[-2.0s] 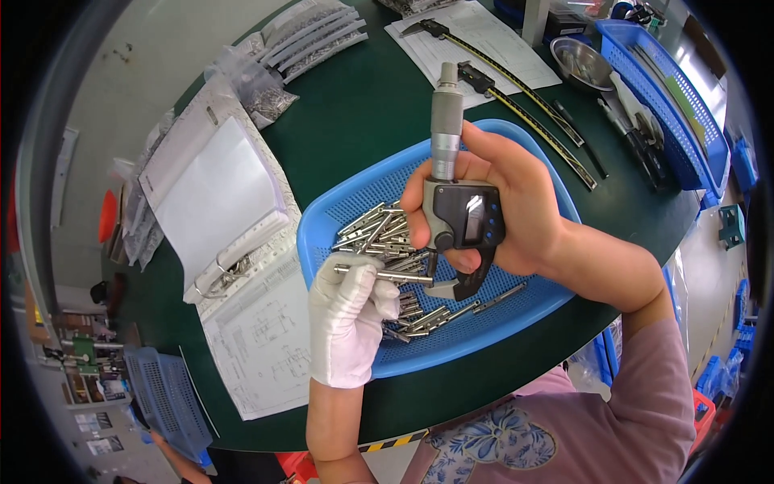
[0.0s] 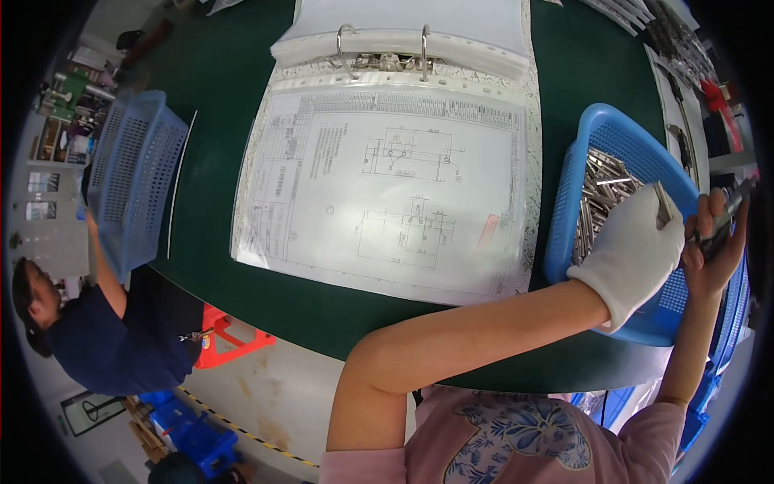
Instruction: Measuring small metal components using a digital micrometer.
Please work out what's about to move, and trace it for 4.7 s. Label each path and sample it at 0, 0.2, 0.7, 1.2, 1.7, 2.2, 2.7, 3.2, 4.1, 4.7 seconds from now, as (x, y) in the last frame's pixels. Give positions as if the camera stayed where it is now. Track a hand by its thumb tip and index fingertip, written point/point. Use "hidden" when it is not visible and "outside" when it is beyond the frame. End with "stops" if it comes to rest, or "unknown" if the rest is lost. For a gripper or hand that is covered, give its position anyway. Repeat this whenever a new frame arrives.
grey digital micrometer: (720, 226) (703, 208) (713, 215) (708, 208) hidden (692, 303) stops
black digital micrometer with silver thimble: (716, 296) (716, 296) (716, 296) (716, 296) (716, 296) (716, 296) (716, 296) (709, 299) (722, 302) (744, 223)
steel pin with holes: (663, 206) (647, 175) (656, 193) (645, 187) (624, 182) (619, 184) (618, 184) (634, 192) (655, 197) (662, 214)
left hand: (674, 221)/(674, 221) (668, 197)/(672, 202) (672, 207)/(675, 221) (666, 204)/(667, 215) (632, 174)/(637, 192) (618, 166)/(623, 182) (620, 175)/(623, 185) (653, 203)/(654, 220) (670, 195)/(671, 225) (663, 198)/(673, 211)
right hand: (737, 202)/(714, 215) (720, 173)/(699, 181) (732, 195)/(708, 205) (723, 186)/(701, 193) unknown

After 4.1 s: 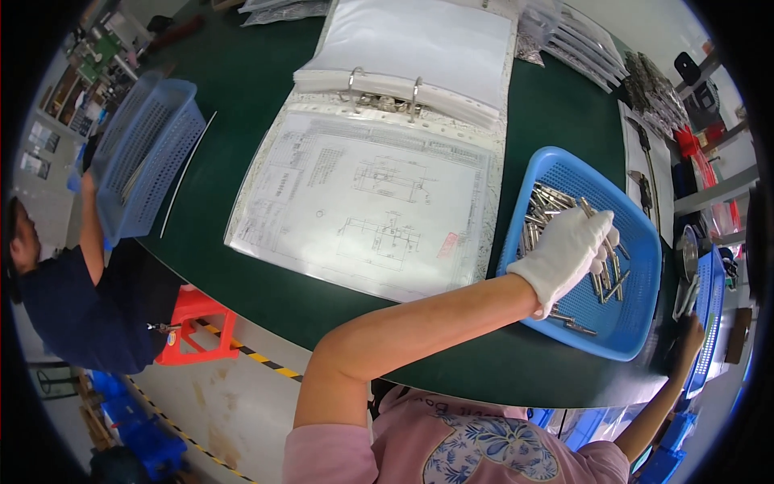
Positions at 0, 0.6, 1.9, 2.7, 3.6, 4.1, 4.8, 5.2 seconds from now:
black digital micrometer with silver thimble: (685, 327) (685, 228) (692, 250) (693, 249) (682, 245) (685, 247) (712, 256) (704, 256)
steel pin with holes: (594, 220) (595, 227) (591, 255) (588, 255) (588, 253) (587, 256) stops
left hand: (607, 217)/(610, 243) (595, 214)/(607, 226) (596, 247)/(593, 264) (591, 250)/(590, 258) (593, 256)/(591, 259) stops
right hand: (690, 314)/(686, 318) (686, 191)/(653, 203) (683, 206)/(639, 229) (683, 206)/(638, 230) (675, 202)/(632, 223) (671, 206)/(639, 225) (694, 220)/(650, 232) (692, 213)/(644, 227)

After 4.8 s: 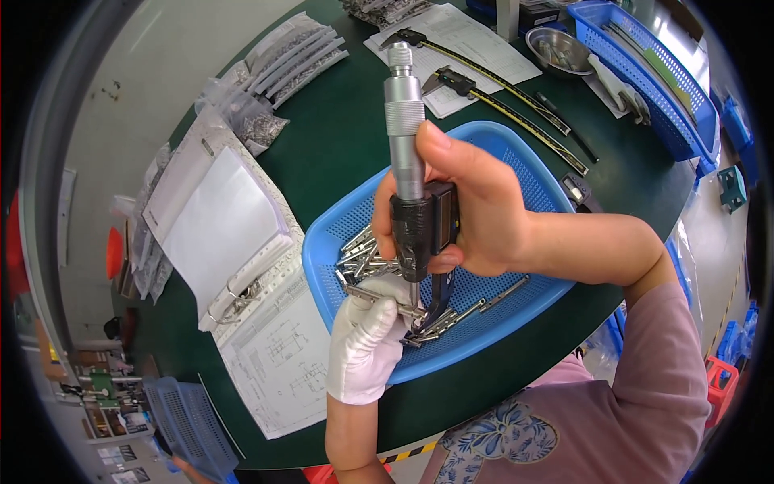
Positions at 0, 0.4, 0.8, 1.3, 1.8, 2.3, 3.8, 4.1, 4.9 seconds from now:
black digital micrometer with silver thimble: (418, 218) (422, 217) (419, 218) (405, 223) (409, 218) (423, 204) (403, 221) (404, 224) (411, 156)
steel pin with holes: (386, 301) (389, 301) (387, 300) (382, 293) (382, 294) (370, 289) (398, 302) (398, 304) (439, 298)
left hand: (382, 306)/(406, 296) (388, 305)/(407, 292) (386, 303)/(405, 291) (368, 290)/(386, 264) (365, 286)/(387, 280) (377, 280)/(387, 268) (386, 303)/(392, 266) (385, 301)/(392, 269) (428, 261)/(425, 250)
right hand: (431, 118)/(389, 234) (435, 97)/(385, 231) (434, 99)/(386, 232) (415, 126)/(369, 228) (414, 118)/(373, 233) (424, 108)/(390, 210) (399, 131)/(371, 229) (387, 140)/(372, 237) (420, 97)/(383, 145)

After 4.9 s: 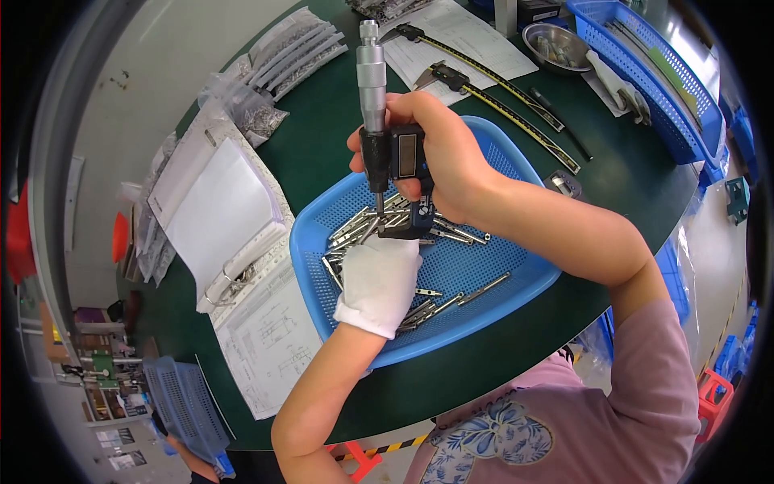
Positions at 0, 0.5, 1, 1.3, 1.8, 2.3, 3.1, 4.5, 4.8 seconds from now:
black digital micrometer with silver thimble: (385, 152) (388, 170) (385, 193) (382, 200) (381, 203) (376, 209) (389, 189) (377, 205) (374, 206)
steel pin with holes: hidden (355, 259) (390, 281) (395, 284) (391, 288) (385, 285) (334, 271) (360, 270) (359, 269)
left hand: (411, 254)/(409, 243) (354, 252)/(346, 248) (377, 280)/(376, 266) (378, 281)/(379, 267) (375, 282)/(378, 267) (369, 284)/(374, 265) (308, 271)/(317, 262) (346, 265)/(363, 252) (338, 264)/(361, 248)
right hand: (394, 95)/(360, 142) (390, 94)/(359, 172) (378, 117)/(354, 202) (376, 120)/(352, 208) (370, 113)/(355, 213) (366, 122)/(351, 218) (398, 98)/(357, 188) (368, 114)/(350, 215) (365, 119)/(346, 216)

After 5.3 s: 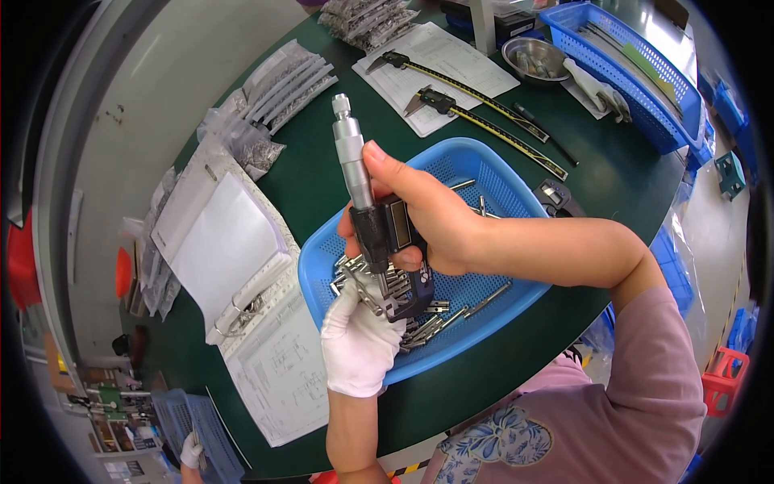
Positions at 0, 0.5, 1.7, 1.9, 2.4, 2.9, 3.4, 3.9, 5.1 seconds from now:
black digital micrometer with silver thimble: (377, 227) (410, 123) (396, 197) (396, 203) (392, 212) (384, 219) (383, 221) (395, 208) (392, 222)
steel pin with holes: hidden hidden (395, 287) (399, 287) (402, 292) (398, 295) (400, 300) (367, 289) (385, 298)
left hand: (344, 285)/(360, 272) (433, 282)/(420, 282) (381, 281)/(377, 274) (382, 287)/(383, 269) (383, 294)/(386, 269) (381, 299)/(387, 273) (383, 301)/(387, 274) (325, 285)/(346, 280) (349, 285)/(372, 283)
right hand: (371, 141)/(352, 233) (432, 90)/(381, 108) (394, 123)/(368, 203) (390, 132)/(367, 211) (384, 143)/(361, 221) (367, 140)/(359, 230) (371, 138)/(356, 232) (390, 131)/(360, 215) (388, 135)/(361, 234)

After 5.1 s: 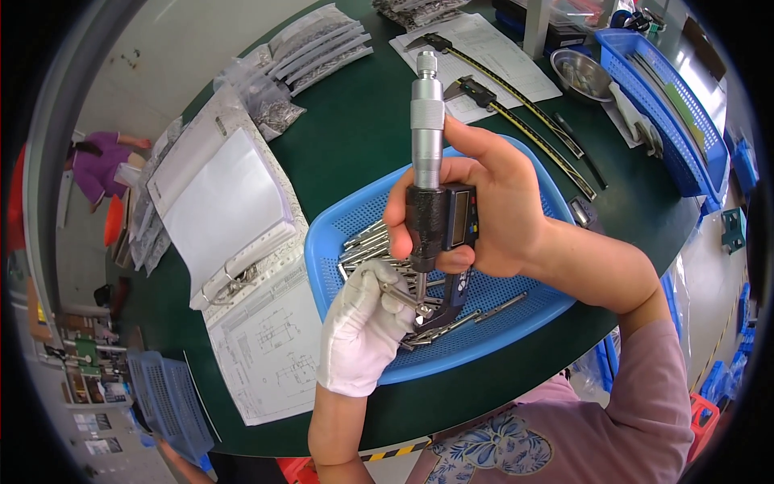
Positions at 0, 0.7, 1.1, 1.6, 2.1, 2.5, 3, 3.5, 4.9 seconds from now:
black digital micrometer with silver thimble: (434, 214) (427, 220) (431, 170) (466, 135) (456, 142) (446, 165) (440, 192) (440, 203) (431, 213)
steel pin with holes: (402, 295) (388, 294) (351, 278) hidden hidden hidden hidden hidden hidden
steel pin with holes: hidden hidden hidden hidden hidden (359, 256) (381, 270) (388, 273) (392, 275)
left hand: (363, 274)/(389, 275) (356, 273)/(389, 257) (327, 262)/(354, 265) (444, 274)/(427, 270) (398, 262)/(387, 259) (335, 230)/(350, 242) (336, 248)/(364, 257) (346, 247)/(373, 256) (357, 247)/(384, 256)
right hand: (446, 115)/(395, 221) (427, 121)/(381, 228) (460, 79)/(392, 165) (512, 62)/(429, 114) (493, 70)/(421, 125) (479, 74)/(407, 152) (465, 96)/(400, 184) (465, 101)/(400, 201) (447, 117)/(394, 223)

